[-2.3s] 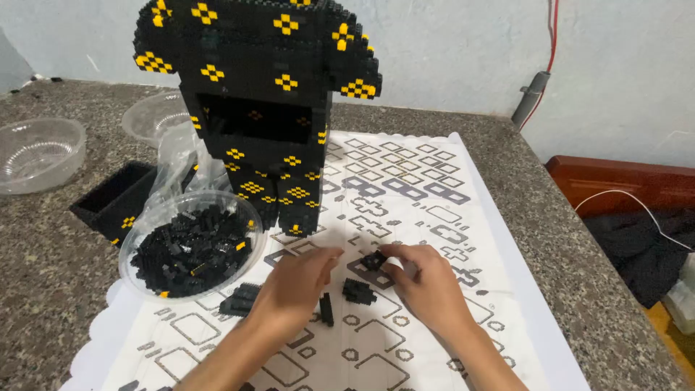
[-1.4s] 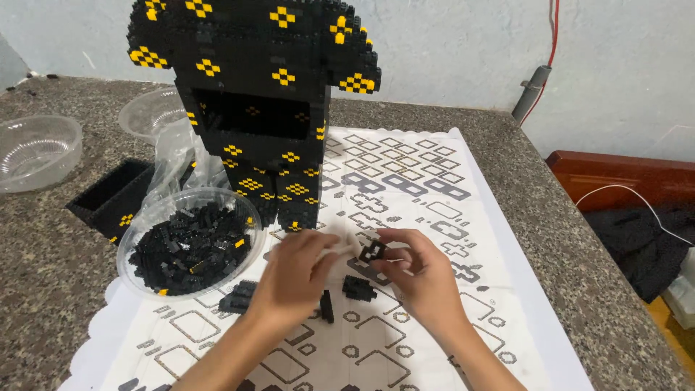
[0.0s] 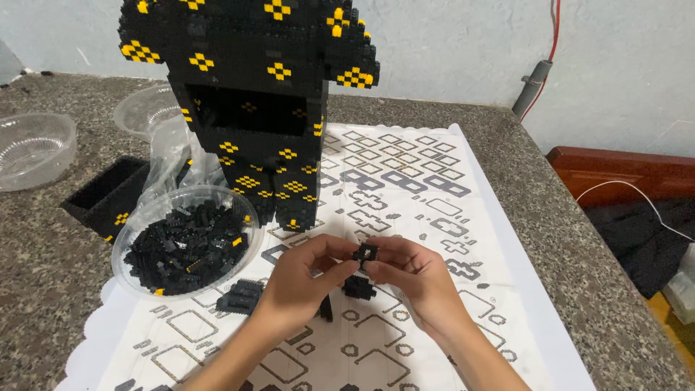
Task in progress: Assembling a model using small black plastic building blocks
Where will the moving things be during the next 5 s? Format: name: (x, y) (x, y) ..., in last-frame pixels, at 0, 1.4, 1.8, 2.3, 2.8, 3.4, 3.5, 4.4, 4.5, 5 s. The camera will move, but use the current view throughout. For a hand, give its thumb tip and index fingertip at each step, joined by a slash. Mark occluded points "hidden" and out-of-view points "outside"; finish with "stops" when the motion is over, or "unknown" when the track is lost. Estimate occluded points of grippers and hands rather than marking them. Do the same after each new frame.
left hand: (354, 264)/(358, 252) (350, 262)/(354, 247) (351, 267)/(356, 254) (204, 185)/(216, 180) (206, 239)/(229, 221) (195, 254)/(216, 236) (192, 251)/(217, 225) (184, 250)/(217, 232) (181, 252)/(208, 249) (200, 248)/(214, 226)
right hand: (368, 269)/(367, 243) (373, 264)/(366, 254) (372, 263)/(360, 257) (378, 259)/(369, 256) (382, 252)/(372, 250) (384, 254)/(378, 249) stops

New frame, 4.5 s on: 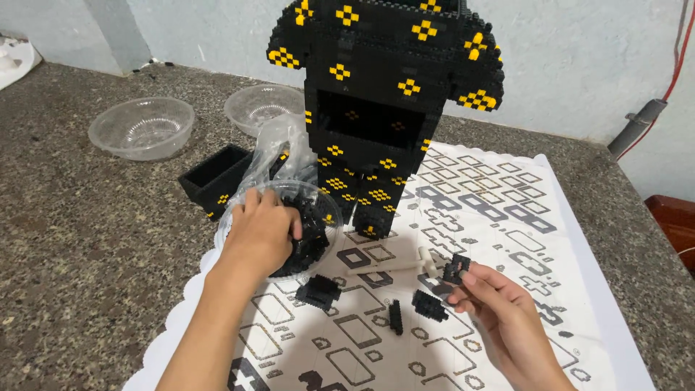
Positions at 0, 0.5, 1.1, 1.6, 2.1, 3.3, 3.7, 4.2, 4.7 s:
left hand: (273, 239)/(295, 241) (289, 238)/(302, 220) (293, 231)/(308, 226) (291, 230)/(297, 232) (294, 213)/(294, 216) (437, 279)/(442, 270) (438, 280)/(442, 270) (437, 283)/(441, 274) (438, 282)/(440, 276)

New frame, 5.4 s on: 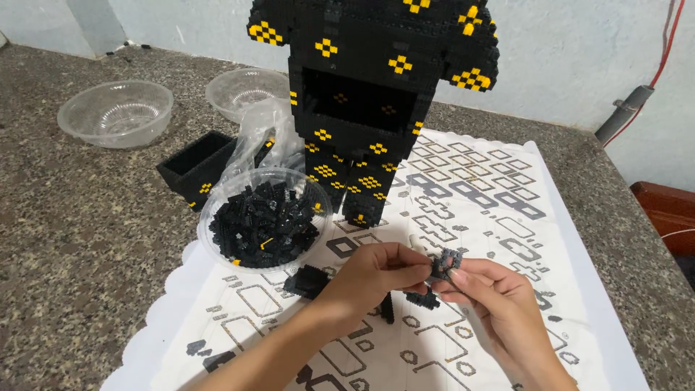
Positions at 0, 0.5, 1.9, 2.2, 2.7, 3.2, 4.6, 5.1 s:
small white plastic hammer: hidden hidden hidden hidden hidden (438, 262) (446, 239) (450, 240)
left hand: (427, 270)/(429, 267) (425, 266)/(426, 268) (432, 270)/(433, 264) (431, 266)/(430, 259) (379, 252)/(383, 258) (412, 264)/(404, 272) (403, 252)/(406, 255) (401, 253)/(377, 278)
right hand: (455, 275)/(446, 268) (453, 277)/(448, 268) (459, 279)/(450, 263) (454, 274)/(447, 245) (450, 269)/(457, 251) (451, 269)/(449, 253) stops

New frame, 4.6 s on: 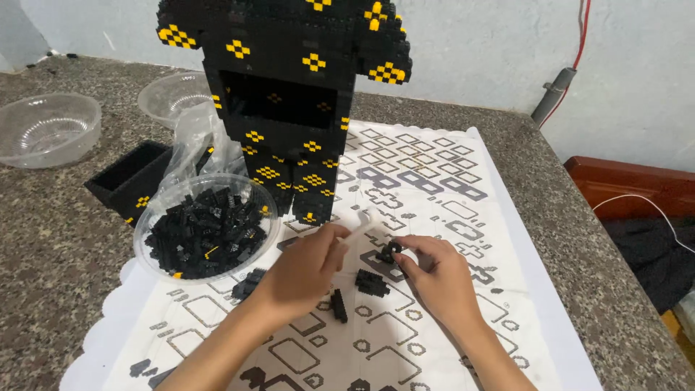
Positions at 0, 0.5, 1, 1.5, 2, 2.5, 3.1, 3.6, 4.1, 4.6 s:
small white plastic hammer: (361, 229) (366, 230) (371, 231) (377, 233) (374, 244) (377, 238) (381, 230) (374, 230) (362, 227) (350, 224)
left hand: (343, 245)/(349, 247) (344, 246)/(323, 274) (350, 248)/(340, 248) (355, 250)/(346, 247) (347, 258)/(340, 259) (346, 266)/(337, 266) (362, 248)/(355, 244) (349, 248)/(344, 251) (351, 265)/(339, 269) (337, 239)/(330, 256)
right hand: (399, 257)/(395, 243) (399, 256)/(396, 243) (399, 257)/(396, 244) (399, 257)/(396, 243) (398, 256)/(396, 245) (397, 257)/(394, 245) (397, 256)/(395, 245) (412, 249)/(396, 241) (401, 255)/(394, 245) (395, 261)/(397, 240)

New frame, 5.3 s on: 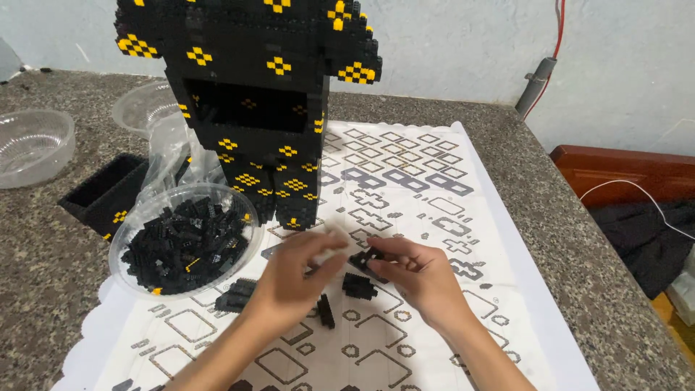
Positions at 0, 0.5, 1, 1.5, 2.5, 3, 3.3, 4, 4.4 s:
small white plastic hammer: (331, 241) (314, 251) stops
left hand: (343, 256)/(348, 246) (343, 257)/(349, 244) (345, 261)/(351, 249) (346, 265)/(352, 252) (269, 209)/(283, 196) (215, 263)/(222, 230) (212, 257)/(220, 232) (222, 252)/(222, 241) (198, 233)/(219, 234)
right hand: (370, 265)/(366, 244) (359, 274)/(355, 257) (361, 271)/(352, 256) (366, 266)/(358, 260) (374, 257)/(368, 252) (374, 256)/(366, 257) (377, 255)/(372, 267) (377, 255)/(369, 258) (378, 256)/(370, 258)

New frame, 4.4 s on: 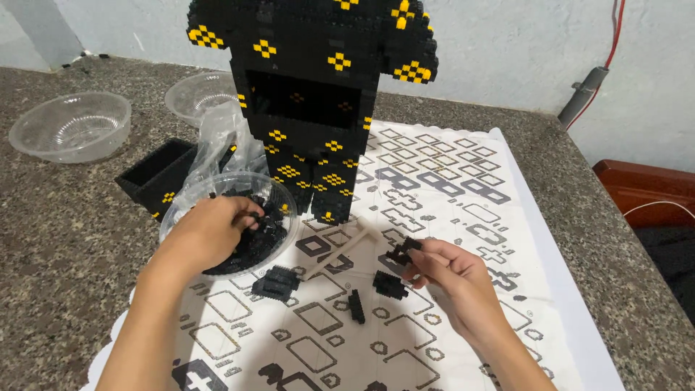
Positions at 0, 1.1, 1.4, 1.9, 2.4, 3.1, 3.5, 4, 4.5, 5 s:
left hand: (241, 219)/(260, 221) (228, 224)/(256, 221) (244, 226)/(251, 217) (240, 243)/(258, 237) (239, 240)/(260, 240) (236, 232)/(254, 237) (267, 211)/(269, 204) (381, 249)/(380, 238) (385, 251)/(382, 247) (380, 249)/(384, 237)
right hand: (416, 256)/(407, 257) (414, 258)/(405, 251) (415, 256)/(405, 251) (414, 255)/(404, 252) (415, 256)/(405, 252) (415, 256)/(405, 248) (413, 257)/(404, 247) (416, 255)/(418, 246) (398, 268)/(392, 240) (397, 267)/(394, 241)

